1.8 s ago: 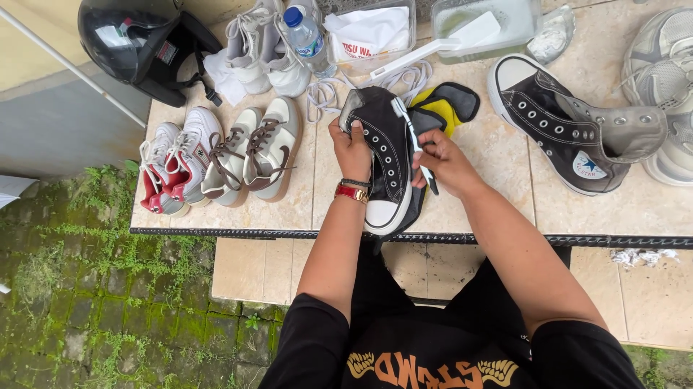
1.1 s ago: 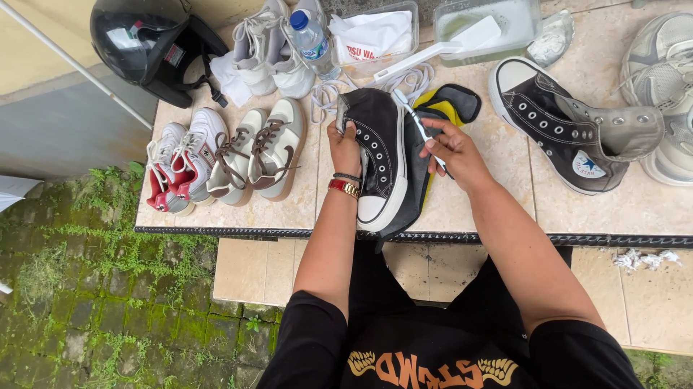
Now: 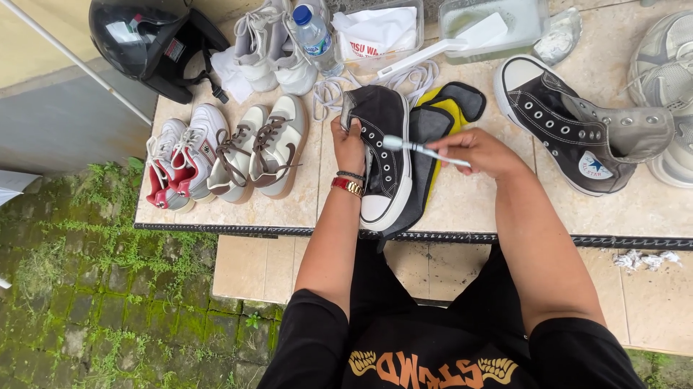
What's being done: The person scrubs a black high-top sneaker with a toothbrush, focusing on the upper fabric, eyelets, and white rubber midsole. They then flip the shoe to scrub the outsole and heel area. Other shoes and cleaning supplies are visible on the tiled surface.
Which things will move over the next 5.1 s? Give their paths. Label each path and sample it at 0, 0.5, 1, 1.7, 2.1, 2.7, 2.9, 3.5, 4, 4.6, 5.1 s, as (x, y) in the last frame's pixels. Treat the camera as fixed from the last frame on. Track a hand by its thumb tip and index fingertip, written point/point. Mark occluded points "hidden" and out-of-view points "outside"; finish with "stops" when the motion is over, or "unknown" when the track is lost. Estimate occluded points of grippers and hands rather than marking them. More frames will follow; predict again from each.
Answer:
toothbrush: (428, 152) (434, 125) (423, 119) (430, 122) (429, 122) (422, 114) (427, 130) (428, 117) (423, 169) (427, 159) (446, 120)
right hand: (444, 153)/(432, 146) (448, 132)/(439, 120) (438, 128)/(430, 120) (441, 130)/(434, 117) (442, 133)/(435, 118) (435, 130)/(427, 114) (443, 140)/(432, 125) (439, 131)/(431, 112) (441, 169)/(425, 162) (445, 160)/(431, 152) (461, 134)/(448, 114)

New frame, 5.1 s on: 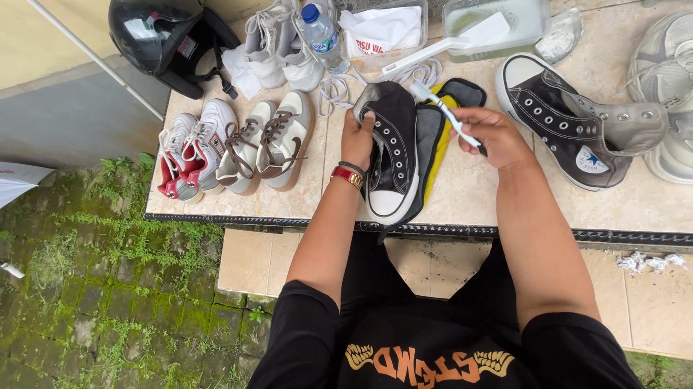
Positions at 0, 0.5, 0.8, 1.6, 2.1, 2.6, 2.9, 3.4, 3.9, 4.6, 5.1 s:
black high-top sneaker: (392, 151) (396, 150) (391, 144) (398, 160) (406, 162) stops
toothbrush: (449, 117) (450, 115) (451, 117) (446, 114) (448, 103) (447, 95) (443, 132) (436, 128) (441, 109) (441, 126) (447, 104)
left hand: (369, 111)/(366, 107) (382, 124)/(369, 126) (366, 120)/(354, 113) (396, 105)/(390, 85) (393, 107)/(402, 93) stops
right hand: (464, 130)/(451, 111) (456, 130)/(445, 114) (454, 130)/(446, 116) (455, 126)/(448, 111) (471, 115)/(459, 102) (467, 102)/(451, 89) (464, 139)/(448, 126) (459, 134)/(438, 125) (461, 116)/(440, 107) (465, 129)/(444, 124) (466, 109)/(445, 100)

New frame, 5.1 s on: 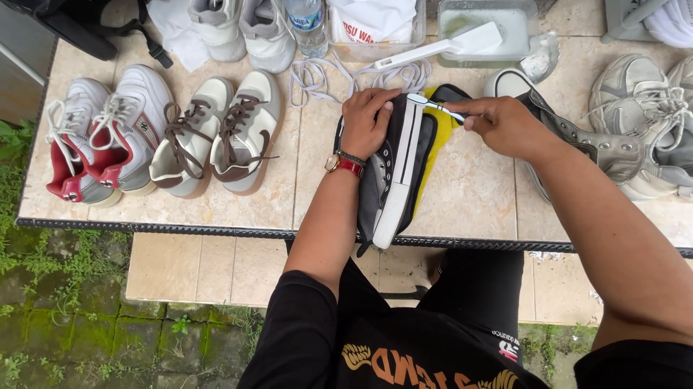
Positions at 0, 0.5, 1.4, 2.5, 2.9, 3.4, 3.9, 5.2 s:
toothbrush: (448, 111) (442, 107) (440, 136) (445, 125) (450, 113) (438, 149) (444, 121) (436, 155)
right hand: (468, 120)/(447, 107) (459, 113)/(441, 100) (472, 137)/(442, 131) (468, 137)/(443, 122) (468, 128)/(450, 108) (461, 160)/(441, 146) (461, 140)/(446, 118) (454, 171)/(438, 150)

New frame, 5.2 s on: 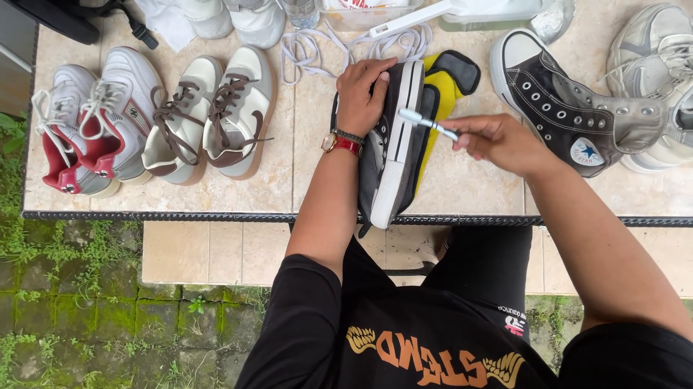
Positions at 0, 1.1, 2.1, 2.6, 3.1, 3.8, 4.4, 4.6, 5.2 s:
toothbrush: (440, 129) (448, 76) (442, 72) (431, 157) (434, 134) (445, 130) (448, 123) (429, 181) (427, 194)
right hand: (460, 145)/(442, 123) (477, 90)/(449, 73) (472, 75)/(442, 68) (462, 157)/(433, 153) (460, 145)/(437, 129) (462, 137)/(453, 127) (464, 133)/(455, 119) (449, 184)/(439, 178) (441, 195)/(432, 189)

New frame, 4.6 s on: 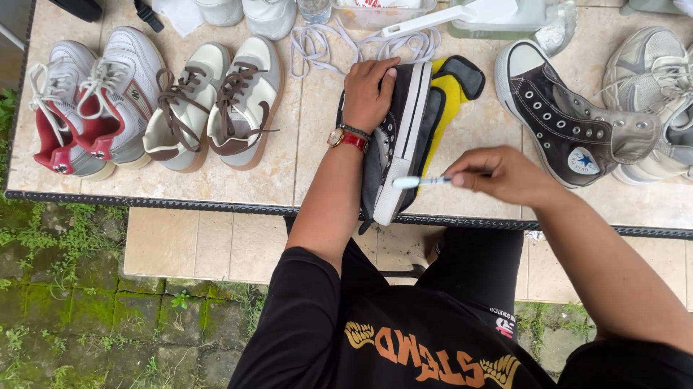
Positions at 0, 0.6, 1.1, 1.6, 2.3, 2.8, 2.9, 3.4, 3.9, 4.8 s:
toothbrush: (434, 180) (431, 193) (426, 201) (421, 198) (421, 199) (416, 214) (422, 194) (423, 212) (433, 187) (456, 101)
right hand: (454, 184)/(444, 178) (444, 195)/(435, 189) (441, 203)/(431, 196) (438, 199)/(427, 192) (437, 199)/(427, 192) (428, 213)/(419, 209) (438, 195)/(427, 191) (440, 209)/(430, 206) (454, 191)/(443, 181) (459, 111)/(455, 101)

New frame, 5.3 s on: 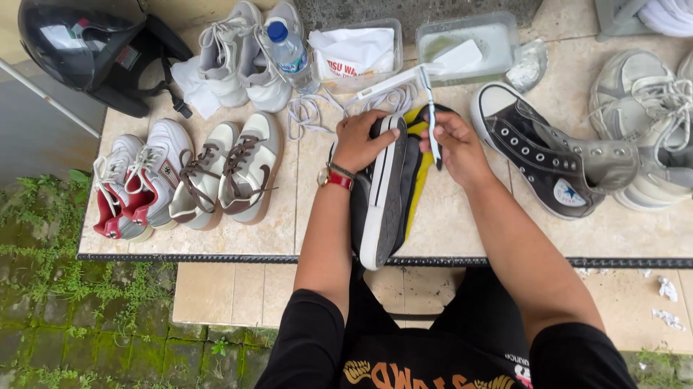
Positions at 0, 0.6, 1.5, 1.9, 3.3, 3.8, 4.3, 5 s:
black high-top sneaker: (380, 189) (361, 184) (363, 188) (362, 186) (366, 196) (366, 196) (364, 193) (362, 191)
toothbrush: (432, 119) (411, 137) (420, 133) (422, 131) (442, 64) (454, 70) (419, 125) (409, 133)
left hand: (398, 130)/(388, 114) (341, 115)/(369, 104) (348, 118)/(373, 108) stops
right hand: (436, 127)/(429, 115) (415, 138)/(415, 133) (425, 129)/(427, 136) (427, 128)/(428, 135) (449, 70)/(447, 64) (451, 78)/(450, 67) (428, 126)/(423, 128) (417, 136)/(414, 133)

